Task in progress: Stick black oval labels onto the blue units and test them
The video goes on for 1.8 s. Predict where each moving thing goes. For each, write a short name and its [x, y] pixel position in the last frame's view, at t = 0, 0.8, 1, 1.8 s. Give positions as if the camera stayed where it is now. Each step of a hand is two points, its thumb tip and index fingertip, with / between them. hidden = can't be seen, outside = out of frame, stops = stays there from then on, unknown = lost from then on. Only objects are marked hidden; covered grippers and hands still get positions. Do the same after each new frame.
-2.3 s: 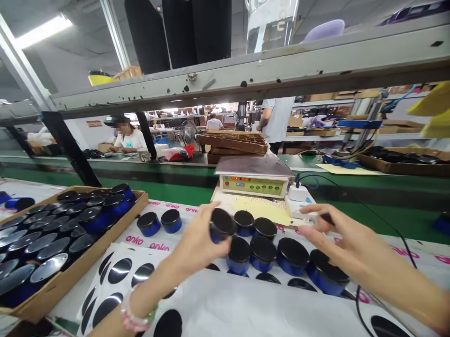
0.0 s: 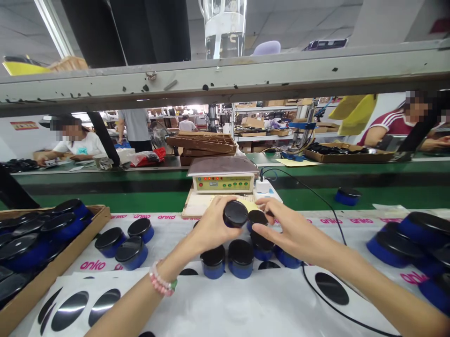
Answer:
blue unit with black top: [235, 214] [225, 233] [168, 225] [153, 235]
blue unit with black top: [237, 224] [237, 224] [237, 224] [224, 221]
blue unit with black top: [257, 221] [257, 221] [257, 221] [242, 223]
black test cable: [330, 213] [320, 214] [322, 212] [334, 219]
left hand: [240, 228]/[237, 197] [225, 239]/[221, 211] [176, 228]/[166, 215] [232, 227]/[224, 212]
right hand: [255, 224]/[260, 222] [245, 228]/[252, 220] [261, 219]/[268, 218] [240, 224]/[248, 223]

